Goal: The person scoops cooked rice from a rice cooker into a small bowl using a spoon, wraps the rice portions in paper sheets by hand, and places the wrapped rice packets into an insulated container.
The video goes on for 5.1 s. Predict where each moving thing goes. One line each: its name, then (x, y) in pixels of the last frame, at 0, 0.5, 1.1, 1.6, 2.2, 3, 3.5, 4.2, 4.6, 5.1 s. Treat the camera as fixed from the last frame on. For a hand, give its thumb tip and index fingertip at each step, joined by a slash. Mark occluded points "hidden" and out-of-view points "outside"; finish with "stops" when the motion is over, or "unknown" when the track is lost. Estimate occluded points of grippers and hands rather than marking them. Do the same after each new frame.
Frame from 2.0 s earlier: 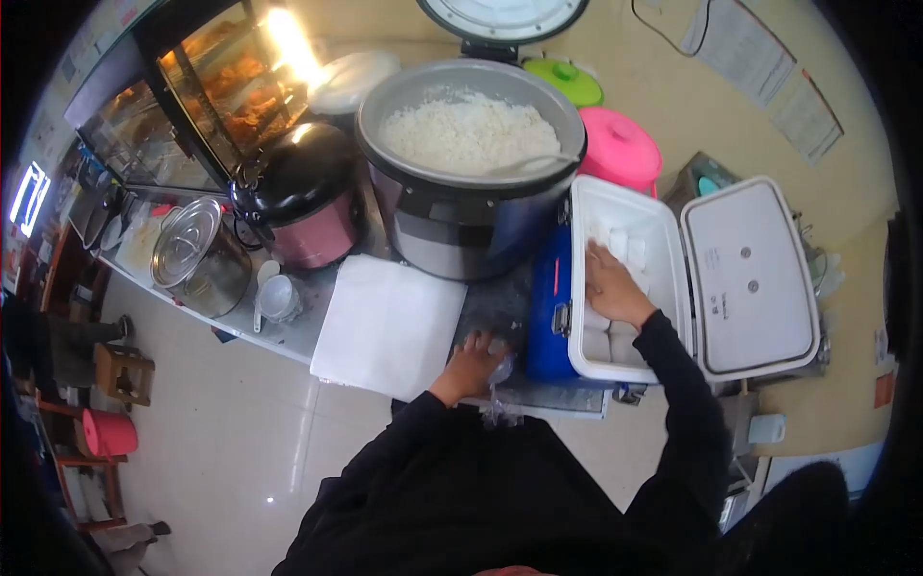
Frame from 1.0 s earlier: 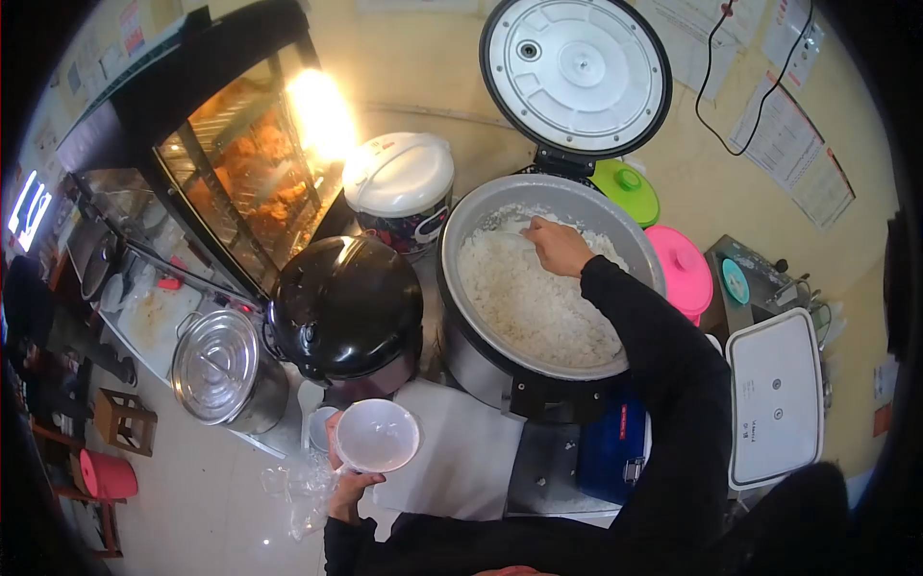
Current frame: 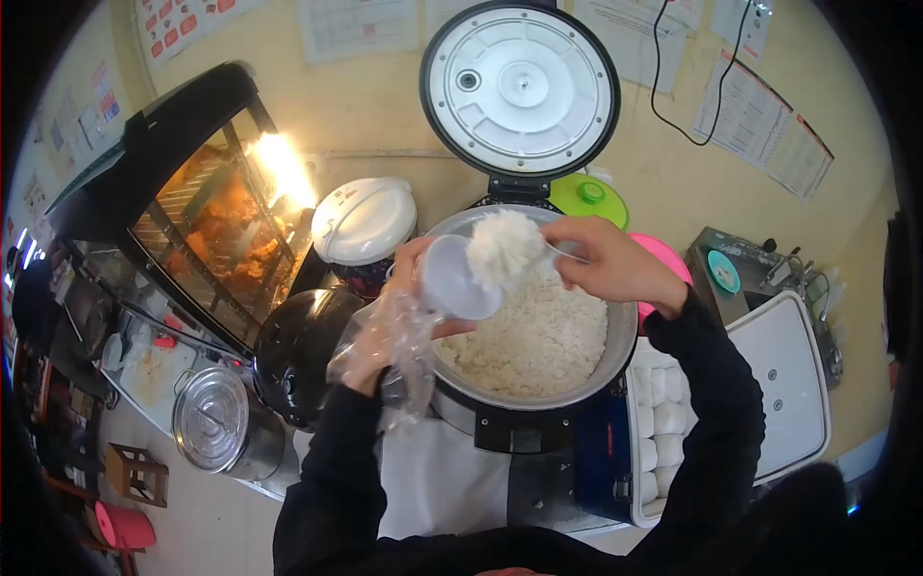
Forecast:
white plastic rice spoon: (531, 249) (487, 256) (462, 357) (474, 333) (492, 349) (516, 300) (506, 316) (515, 272) (503, 324) (502, 304)
small translucent plastic bowl: (460, 278) hidden hidden hidden hidden (491, 304) (474, 309) (479, 316) (467, 316) (462, 308)
right hand: (554, 262)/(533, 246) (516, 256)/(489, 249) (498, 335)/(471, 343) (505, 330)/(499, 327) (517, 341)/(509, 349) (578, 342)/(537, 293) (549, 365)/(533, 337) (557, 303)/(541, 279) (553, 360)/(533, 344) (548, 355)/(530, 330)

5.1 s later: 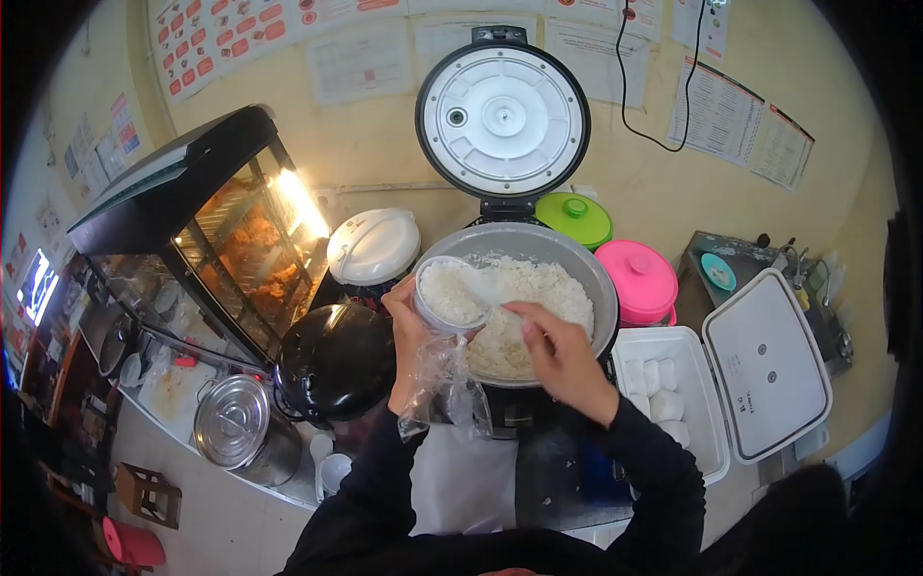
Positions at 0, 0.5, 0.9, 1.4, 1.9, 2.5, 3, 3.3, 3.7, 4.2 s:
white plastic rice spoon: (487, 294) (515, 313) (547, 347) stops
small translucent plastic bowl: (453, 294) (437, 319) (483, 472) (444, 478) (452, 480) (550, 496) stops
left hand: (482, 323)/(414, 282) (466, 342)/(393, 303) (504, 491)/(426, 446) (434, 538)/(434, 523) (423, 539)/(431, 526) (432, 527)/(430, 521) (406, 527)/(419, 509) (410, 514)/(414, 514) (411, 497)/(419, 507) (436, 452)/(429, 440)
right hand: (524, 326)/(507, 306) (535, 319)/(534, 314) (483, 497)/(502, 451) (439, 498)/(437, 466) (454, 502)/(441, 466) (488, 519)/(502, 491) (473, 553)/(457, 544) (518, 502)/(514, 503) (469, 535)/(456, 523) (463, 515)/(453, 501)

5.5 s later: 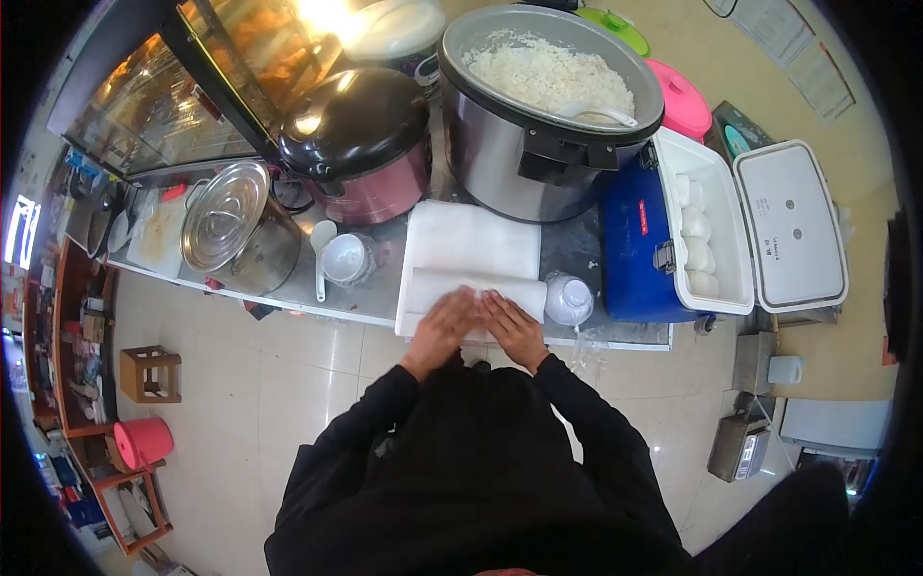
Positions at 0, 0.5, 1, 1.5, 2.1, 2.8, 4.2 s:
white plastic rice spoon: (594, 111) (594, 111) (594, 111) (594, 111) (594, 111) (594, 111) (572, 111)
small translucent plastic bowl: (568, 300) (568, 300) (568, 300) (568, 300) (568, 300) (568, 300) (518, 272)
white paper wrapping sheet: (475, 297) (473, 289) (475, 290) (481, 287) (547, 271) (697, 205) hidden
left hand: (468, 332)/(478, 310) (446, 297)/(444, 284) (448, 294)/(450, 278) (483, 307)/(492, 270) (548, 288)/(543, 237) (700, 200)/(707, 169) (513, 311)/(525, 237)
right hand: (493, 326)/(485, 306) (509, 301)/(511, 280) (504, 297)/(506, 288) (504, 317)/(501, 294) (535, 289)/(586, 252) (721, 208)/(719, 187) (588, 114)/(592, 108)

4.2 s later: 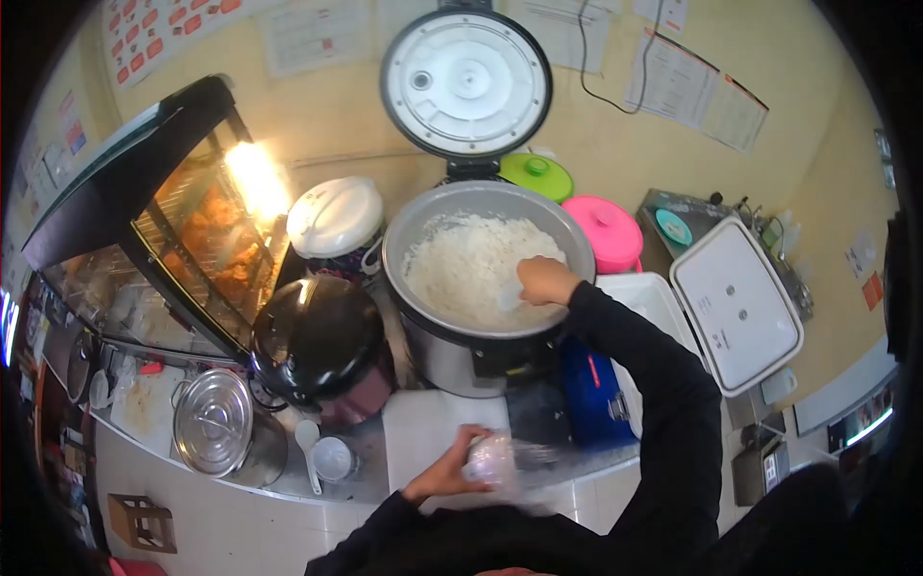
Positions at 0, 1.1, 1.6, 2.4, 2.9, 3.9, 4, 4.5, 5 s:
white plastic rice spoon: (512, 292) (461, 315) (478, 199) (465, 239) (449, 298) (472, 196) (473, 206) (472, 307) (465, 242)
small translucent plastic bowl: (490, 461) (346, 362) (436, 236) (353, 265) (344, 288) (440, 245) (417, 247) (360, 269) (446, 247)
left hand: (493, 492)/(490, 429) (365, 406)/(348, 384) (455, 272)/(410, 216) (377, 311)/(326, 259) (381, 343)/(334, 297) (464, 282)/(406, 222) (446, 285)/(386, 226) (390, 295)/(323, 245) (477, 285)/(418, 225)
right hand: (527, 293)/(530, 286) (474, 312)/(462, 314) (501, 216)/(479, 202) (485, 250)/(470, 243) (468, 301)/(451, 306) (527, 224)/(494, 196) (511, 213)/(491, 200) (490, 302)/(474, 306) (526, 278)/(484, 245)

